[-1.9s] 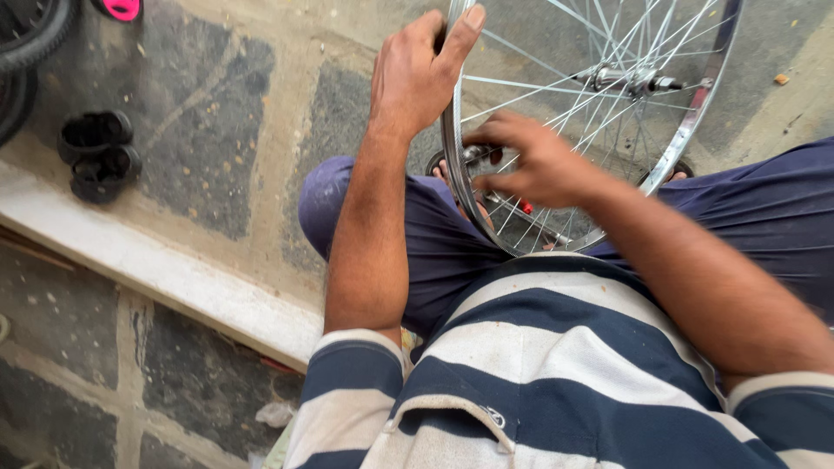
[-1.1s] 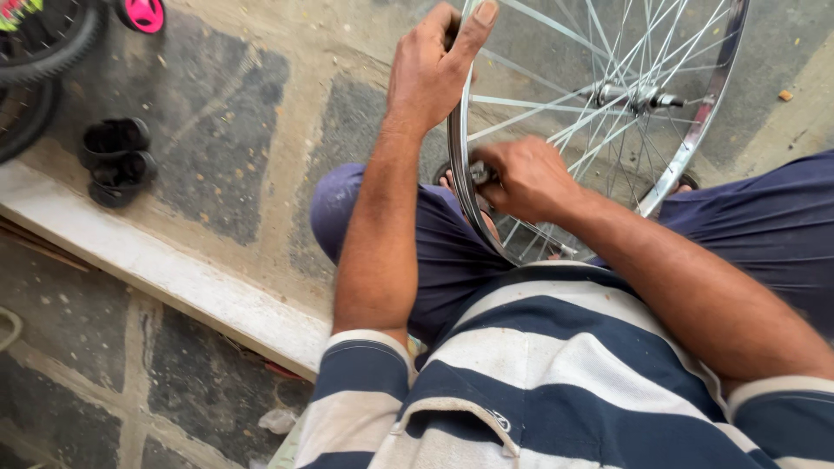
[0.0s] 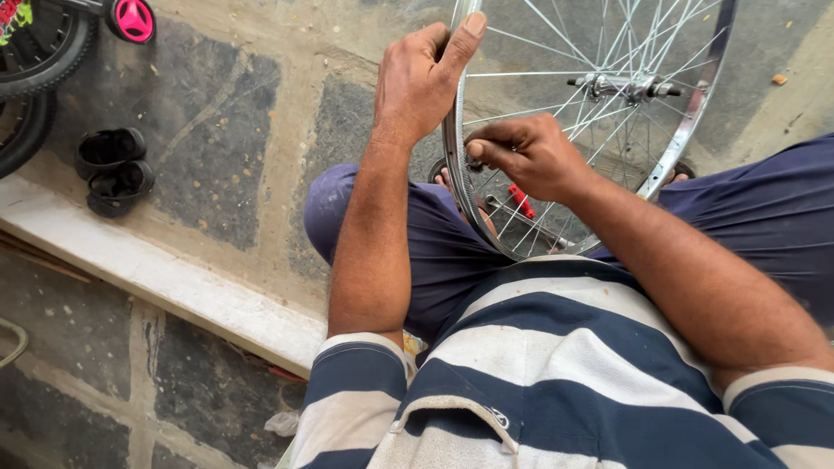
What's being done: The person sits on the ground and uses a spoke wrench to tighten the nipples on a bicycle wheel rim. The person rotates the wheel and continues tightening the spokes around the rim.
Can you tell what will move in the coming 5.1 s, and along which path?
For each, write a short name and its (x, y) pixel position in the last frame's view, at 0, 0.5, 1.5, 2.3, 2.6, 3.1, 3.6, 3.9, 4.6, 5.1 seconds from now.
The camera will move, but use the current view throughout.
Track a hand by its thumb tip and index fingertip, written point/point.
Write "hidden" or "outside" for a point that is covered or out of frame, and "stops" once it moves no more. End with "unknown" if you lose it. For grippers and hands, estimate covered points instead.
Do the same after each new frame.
small round metal spoke wrench: (474, 158) (473, 160) (476, 163) (476, 170) (481, 172) (477, 168) (472, 172) (491, 182) (470, 152) (465, 149)
left hand: (477, 23)/(445, 77) (475, 27)/(444, 79) (477, 27)/(446, 78) (472, 33)/(454, 89) (474, 26)/(452, 83) (475, 29)/(449, 72) (462, 15)/(450, 44) (475, 14)/(449, 9) (458, 22)/(434, 72) (461, 23)/(439, 75)
right hand: (478, 154)/(473, 148) (468, 180)/(461, 150) (469, 183)/(460, 158) (474, 196)/(463, 168) (477, 183)/(475, 152) (473, 191)/(464, 166) (470, 186)/(471, 165) (491, 195)/(490, 177) (464, 165)/(467, 134) (470, 167)/(472, 148)

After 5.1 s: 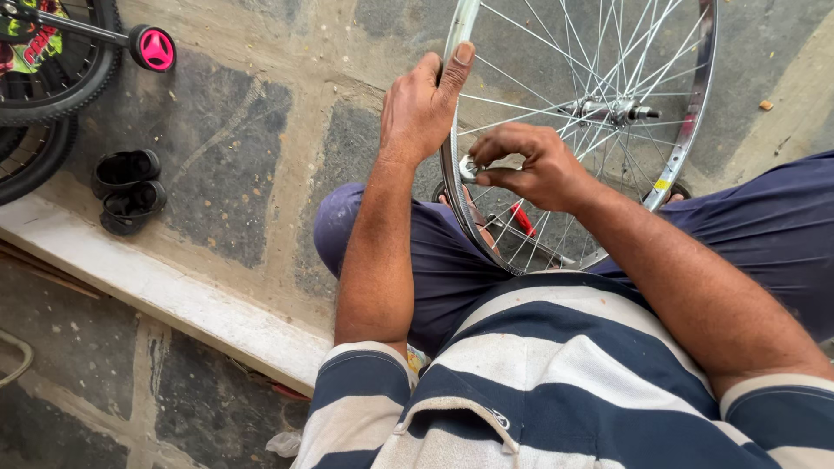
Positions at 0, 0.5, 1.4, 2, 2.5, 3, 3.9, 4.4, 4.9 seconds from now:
small round metal spoke wrench: (469, 168) (477, 174) (479, 174) (477, 179) (478, 180) (491, 216) (476, 184) stops
left hand: (467, 55)/(445, 100) (470, 55)/(443, 103) (468, 58)/(447, 101) (472, 59)/(447, 103) (477, 62)/(447, 103) (474, 54)/(457, 59) (459, 44)/(441, 91) (454, 41)/(446, 89) (473, 56)/(452, 101)
right hand: (474, 185)/(475, 167) (478, 187)/(482, 163) (469, 193)/(470, 172) (479, 196)/(480, 156) (461, 193)/(457, 163) (488, 229)/(492, 214) (482, 198)/(477, 167) (473, 194)/(464, 169) (470, 198)/(476, 176)

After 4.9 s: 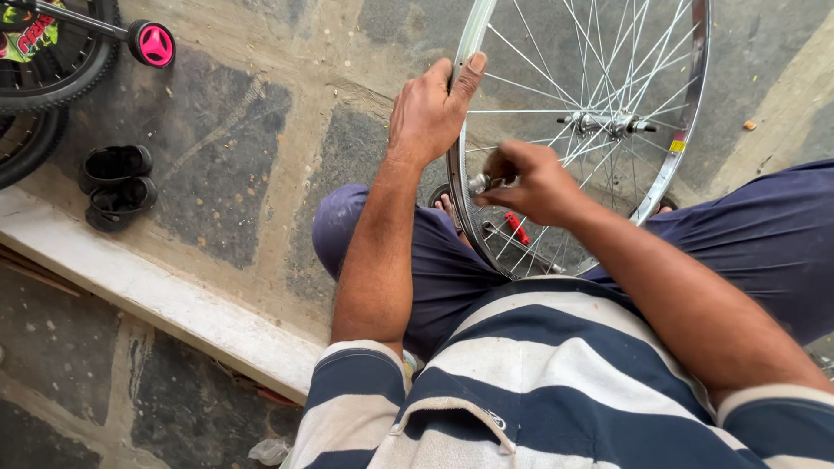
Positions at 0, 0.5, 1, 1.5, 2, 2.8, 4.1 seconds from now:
small round metal spoke wrench: (481, 184) (478, 189) (475, 182) (475, 181) (486, 216) (481, 184) (482, 178)
left hand: (478, 61)/(455, 105) (479, 61)/(458, 103) (475, 59)/(453, 100) (475, 61)/(457, 99) (474, 54)/(453, 78) (478, 61)/(453, 107) (483, 64)/(456, 104)
right hand: (471, 200)/(477, 178) (480, 193)/(481, 166) (471, 205)/(474, 187) (477, 191)/(465, 170) (495, 214)/(493, 202) (475, 204)/(470, 171) (472, 197)/(471, 173)

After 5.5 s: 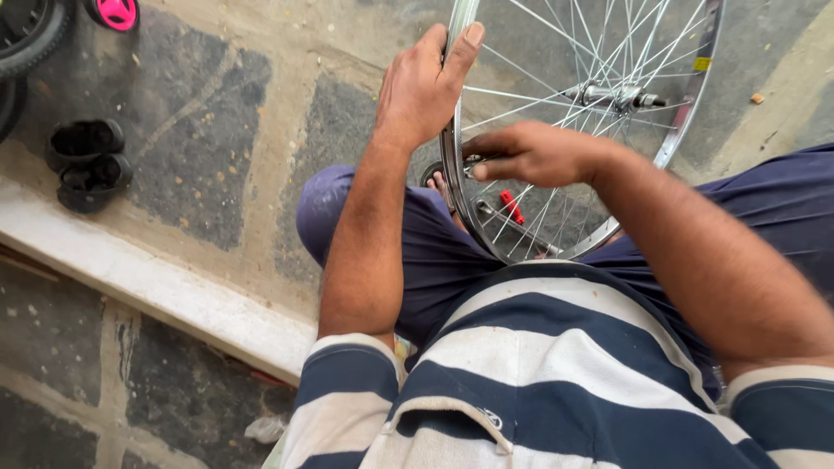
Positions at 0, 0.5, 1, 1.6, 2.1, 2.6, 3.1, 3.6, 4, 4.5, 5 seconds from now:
small round metal spoke wrench: (473, 165) (482, 204) (467, 166) (468, 165) (463, 169) (471, 172) (480, 184) (477, 180) (479, 177) (477, 178) (470, 176)
right hand: (462, 193)/(455, 165) (486, 209)/(489, 200) (468, 165)/(462, 154) (477, 188)/(474, 164) (453, 192)/(437, 163) (478, 194)/(473, 167) (477, 198)/(460, 171) (471, 189)/(469, 170) (478, 194)/(469, 169) (481, 193)/(480, 167) (467, 192)/(473, 164)

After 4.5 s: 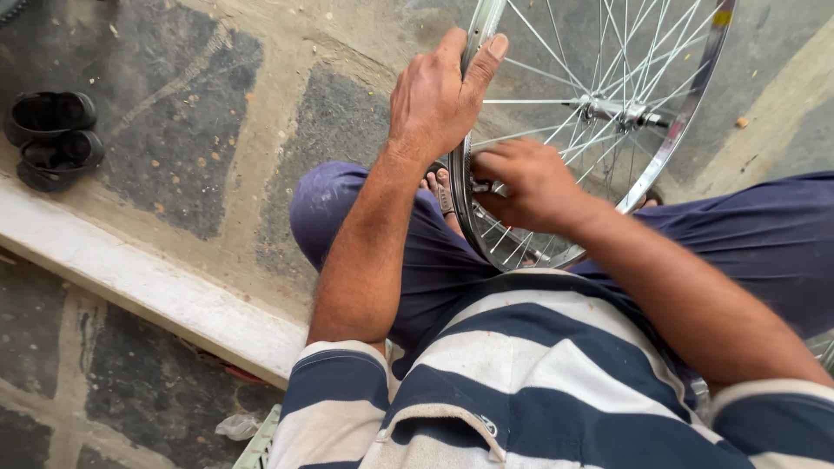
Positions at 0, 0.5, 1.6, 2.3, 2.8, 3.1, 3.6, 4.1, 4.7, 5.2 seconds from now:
silver spoked bicycle wheel: (607, 111) (610, 109) (614, 118) (599, 111) (567, 117) (628, 92) (656, 105) (607, 95) stops
small round metal spoke wrench: (482, 185) (477, 183) (476, 174) (502, 167) (528, 126) (541, 127) (520, 146) (480, 158) stops
left hand: (499, 47)/(468, 74) (498, 39)/(469, 74) (500, 45)/(485, 39) (453, 66)/(450, 65) (469, 78)/(454, 75) (489, 81)/(476, 69) (506, 27)/(491, 38) outside/(480, 12) outside/(481, 17) outside/(483, 13)
right hand: (486, 200)/(486, 174) (473, 198)/(480, 171) (466, 192)/(468, 165) (499, 184)/(506, 169) (528, 154)/(545, 135) (534, 150)/(551, 128) (513, 158)/(505, 144) (472, 177)/(469, 144) (479, 173)/(470, 152) (476, 174)/(480, 146)

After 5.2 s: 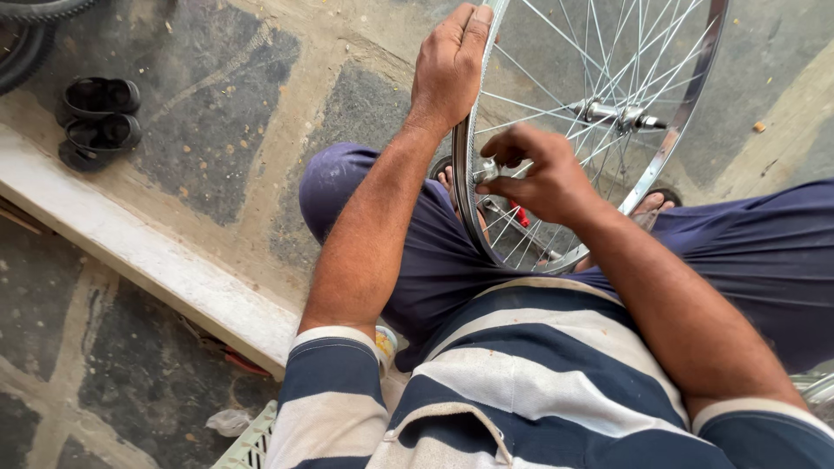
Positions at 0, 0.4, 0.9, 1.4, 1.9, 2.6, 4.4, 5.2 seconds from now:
small round metal spoke wrench: (485, 171) (487, 168) (483, 175) (480, 175) (484, 183) (482, 182) (483, 208) (478, 170)
left hand: (478, 11)/(488, 33) (477, 13)/(486, 35) (477, 21)/(487, 42) (475, 25)/(485, 42) (478, 25)/(488, 46) (468, 38)/(473, 61) (495, 42)/(482, 36) (488, 14)/(464, 70)
right hand: (476, 187)/(482, 159) (479, 189)/(478, 164) (479, 196)/(477, 158) (490, 181)/(485, 175) (485, 196)/(483, 172) (492, 191)/(501, 166) (490, 219)/(491, 206) (473, 184)/(477, 164)

